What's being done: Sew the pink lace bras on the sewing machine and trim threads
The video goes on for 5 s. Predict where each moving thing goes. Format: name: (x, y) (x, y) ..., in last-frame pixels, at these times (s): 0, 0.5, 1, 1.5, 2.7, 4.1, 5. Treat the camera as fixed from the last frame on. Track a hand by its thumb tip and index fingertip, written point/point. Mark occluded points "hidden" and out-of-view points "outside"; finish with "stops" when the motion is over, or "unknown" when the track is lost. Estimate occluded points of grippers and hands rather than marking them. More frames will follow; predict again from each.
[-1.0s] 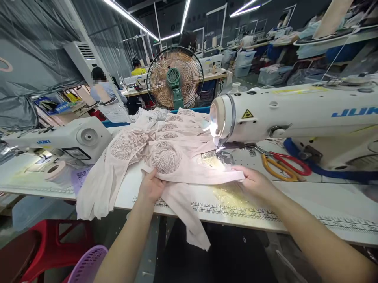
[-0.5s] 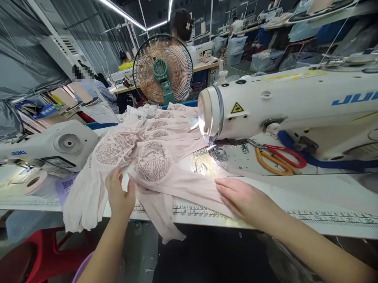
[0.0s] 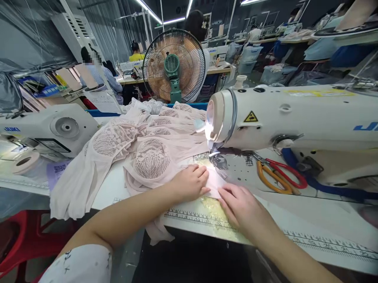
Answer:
pink lace bra: (162, 167) (162, 165) (160, 164) (163, 161) (161, 156) (164, 157) (154, 149)
pink lace bra: hidden hidden hidden hidden hidden (168, 214) (170, 192)
left hand: (211, 191)/(208, 172) (216, 178)/(209, 163) (210, 176)/(207, 166) (200, 183)/(209, 180) (197, 166)/(204, 164) (155, 156)/(149, 162) (202, 143)/(198, 145)
right hand: (221, 197)/(218, 192) (219, 208)/(216, 193) (213, 207)/(212, 192) (208, 200)/(202, 189) (209, 199)/(204, 190) (226, 207)/(225, 214) (191, 200)/(189, 184)

